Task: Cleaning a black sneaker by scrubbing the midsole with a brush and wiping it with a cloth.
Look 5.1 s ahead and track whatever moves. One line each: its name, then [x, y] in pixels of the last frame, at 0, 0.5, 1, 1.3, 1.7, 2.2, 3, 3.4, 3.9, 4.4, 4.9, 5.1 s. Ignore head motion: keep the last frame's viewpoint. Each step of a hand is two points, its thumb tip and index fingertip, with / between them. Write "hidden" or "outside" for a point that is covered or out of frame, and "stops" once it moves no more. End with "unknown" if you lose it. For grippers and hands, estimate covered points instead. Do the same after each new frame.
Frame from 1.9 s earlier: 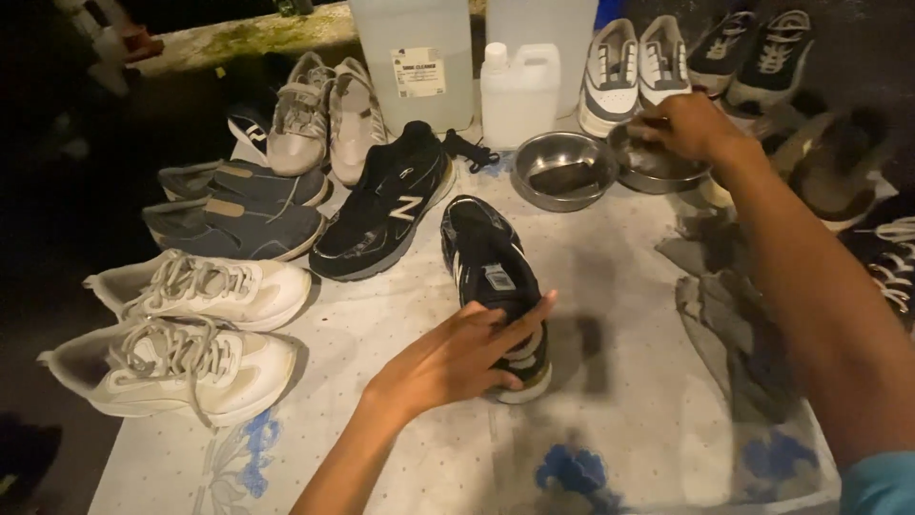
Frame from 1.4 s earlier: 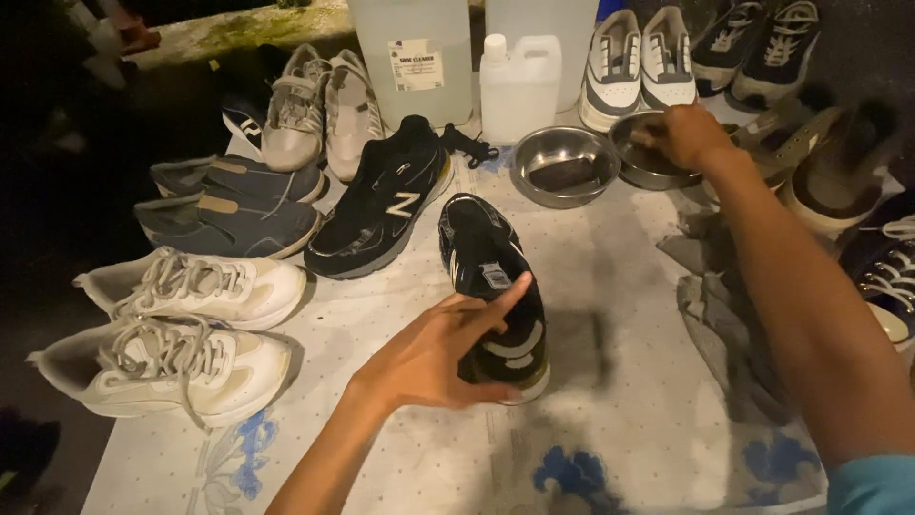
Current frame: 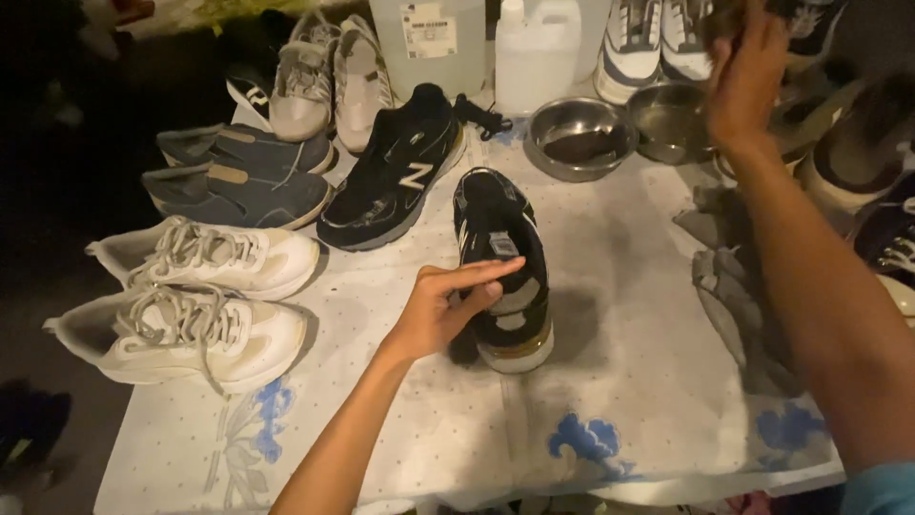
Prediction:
black New Balance sneaker: [503, 266] [498, 255] [501, 244] [495, 245] [505, 249] [492, 249] [489, 249] [488, 249] [499, 252] [510, 259] stops
wooden scrub brush: [726, 29] [711, 56] [693, 60] [721, 14] [733, 16] [719, 29] [700, 73] [701, 81] [699, 80] [714, 61] [714, 96] [685, 149]
left hand: [499, 289]/[516, 261] [474, 227]/[498, 202] [460, 201]/[480, 165] [454, 209]/[476, 178] [468, 211]/[488, 179] [449, 216]/[473, 180] [435, 214]/[455, 184] [432, 216]/[453, 186] [448, 227]/[471, 197] [497, 274]/[527, 260] [534, 344]/[550, 268] [531, 313]/[557, 231]
right hand: [732, 43]/outside [717, 57]/[721, 33] [696, 61]/[708, 31] [723, 30]/outside [738, 23]/outside [719, 46]/[739, 2] [694, 60]/[703, 68] [703, 89]/[700, 83] [706, 84]/[702, 73] [729, 55]/[713, 72] [753, 74]/[746, 62] [714, 132]/[704, 113]

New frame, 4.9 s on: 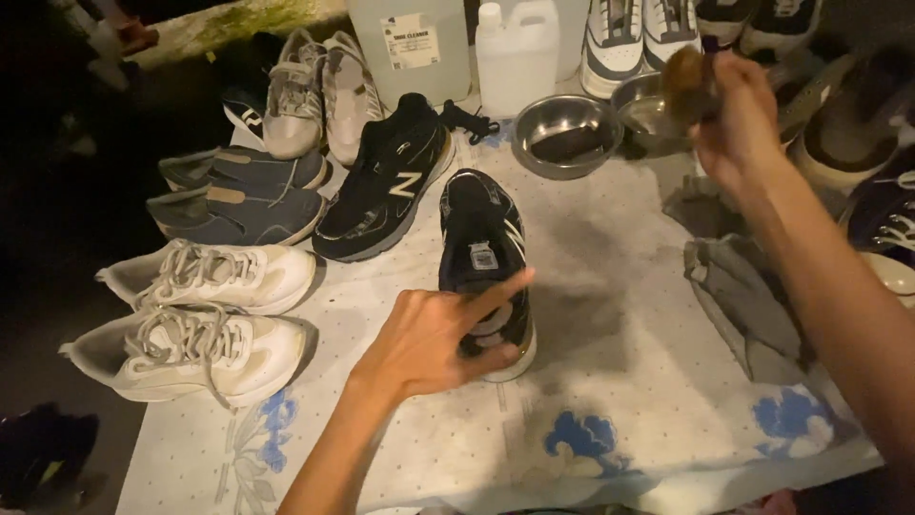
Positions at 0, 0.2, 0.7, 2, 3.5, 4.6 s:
wooden scrub brush: [689, 87] [659, 144] [583, 242] [697, 52] [556, 240] [542, 307]
left hand: [515, 346]/[527, 270] [513, 316]/[534, 234] [486, 330]/[497, 266] [508, 353]/[495, 258] [504, 358]/[491, 257] [490, 356]/[482, 249]
right hand: [725, 63]/[718, 52] [685, 125]/[674, 107] [576, 297]/[623, 169] [664, 72]/[701, 37] [545, 283]/[558, 211] [546, 352]/[543, 304]

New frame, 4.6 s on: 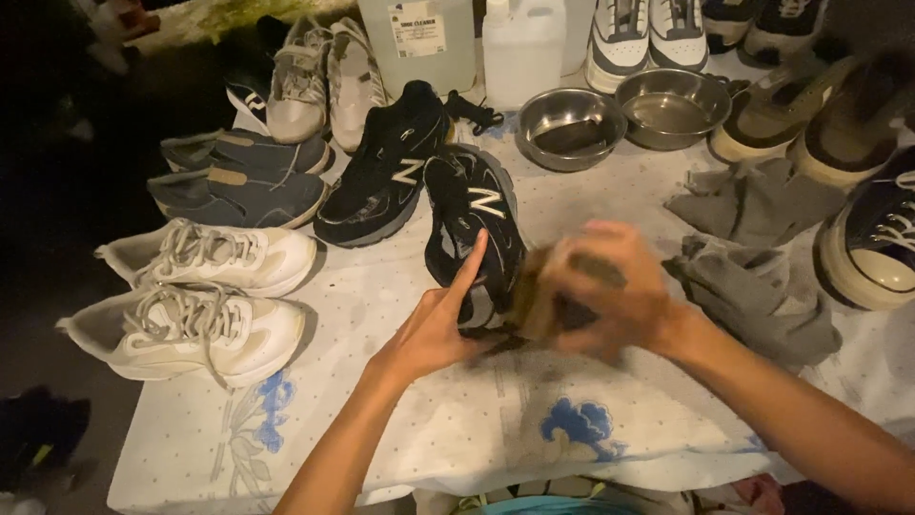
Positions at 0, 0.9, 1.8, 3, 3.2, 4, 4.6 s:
wooden scrub brush: [543, 293] [563, 243] [538, 260] [545, 231] [543, 240] [542, 273] [532, 331]
left hand: [490, 342]/[485, 235] [499, 342]/[489, 240] [505, 345]/[479, 234] [497, 343]/[474, 233] [502, 342]/[477, 232] [501, 347]/[483, 238] [482, 325]/[501, 250]
right hand: [546, 339]/[545, 290] [548, 288]/[559, 223] [540, 296]/[541, 220] [543, 272]/[557, 199] [548, 278]/[554, 210] [534, 304]/[543, 237] [518, 379]/[515, 329]

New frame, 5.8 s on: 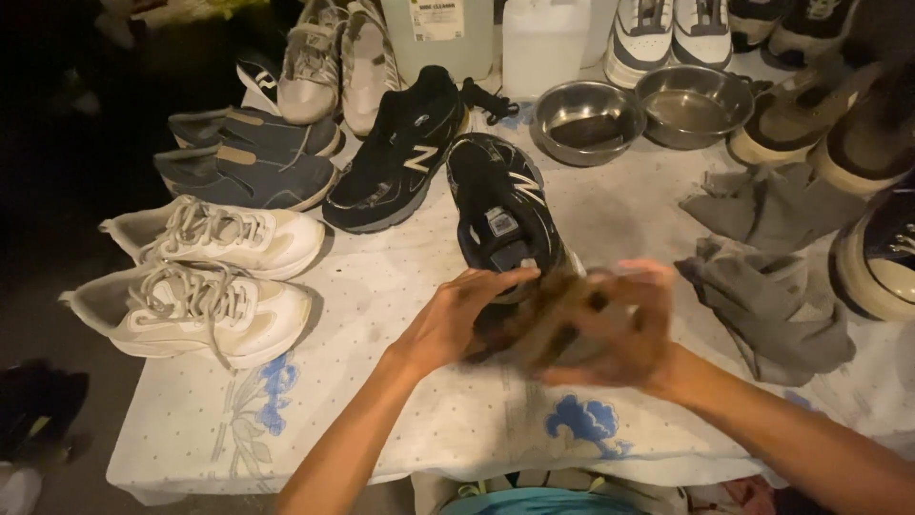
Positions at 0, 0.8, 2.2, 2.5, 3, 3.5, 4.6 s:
wooden scrub brush: [549, 320] [568, 307] [579, 218] [564, 225] [549, 273] [550, 238] [547, 262]
left hand: [492, 310]/[532, 273] [501, 326]/[536, 267] [516, 335]/[507, 279] [515, 338]/[507, 281] [513, 338]/[510, 275] [515, 335]/[512, 271] [524, 345]/[519, 246]
right hand: [518, 365]/[553, 308] [535, 345]/[574, 292] [566, 254]/[591, 192] [561, 263]/[578, 196] [544, 316]/[544, 233] [557, 279]/[558, 205] [544, 300]/[549, 222]

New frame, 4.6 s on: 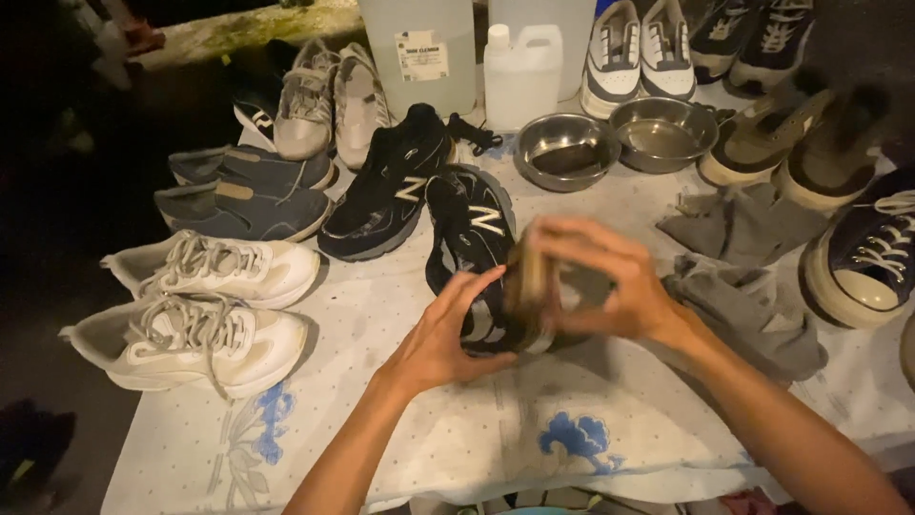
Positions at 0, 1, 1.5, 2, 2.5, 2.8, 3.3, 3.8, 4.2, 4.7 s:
wooden scrub brush: [532, 283] [543, 236] [533, 252] [519, 357] [554, 296] [524, 325] [563, 295] [536, 323] [536, 242] [545, 217]
left hand: [514, 363]/[505, 269] [496, 327]/[493, 255] [493, 324]/[490, 253] [486, 308]/[492, 249] stops
right hand: [530, 319]/[531, 245] [533, 275]/[550, 205] [530, 292]/[540, 225] [523, 402]/[510, 365] [543, 324]/[559, 277] [518, 343]/[534, 317] [547, 334]/[564, 280] [543, 300]/[553, 235] [535, 274]/[536, 210] [530, 255]/[543, 193]

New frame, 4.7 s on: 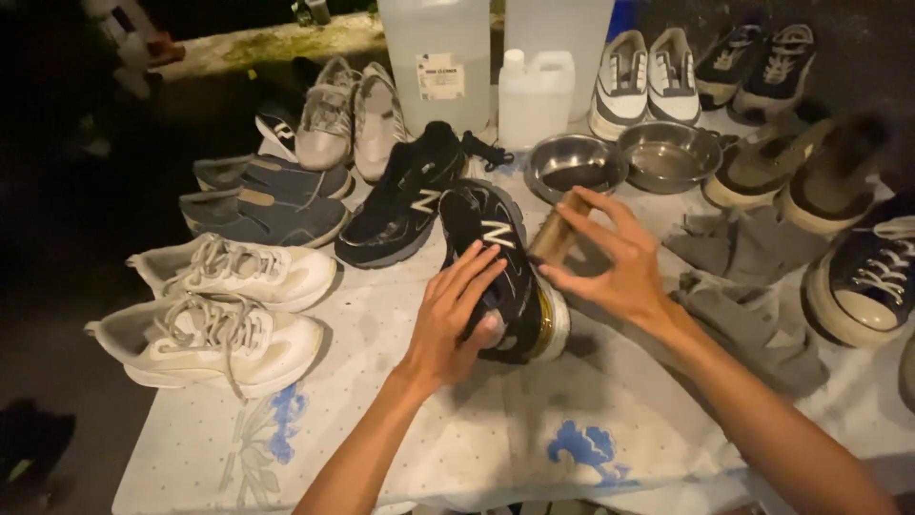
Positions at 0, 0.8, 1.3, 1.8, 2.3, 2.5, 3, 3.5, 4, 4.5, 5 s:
wooden scrub brush: [559, 232] [560, 263] [558, 293] [543, 338] [528, 372] [578, 265] [563, 270] [557, 270] [547, 306] [541, 331] [535, 355]
right hand: [543, 268]/[557, 208] [554, 302]/[563, 240] [553, 327]/[563, 278] [537, 370]/[548, 331] [534, 422]/[532, 376] [567, 308]/[585, 251] [553, 309]/[565, 248] [548, 305]/[557, 241] [537, 316]/[539, 278] [540, 378]/[536, 308] [550, 334]/[565, 273]

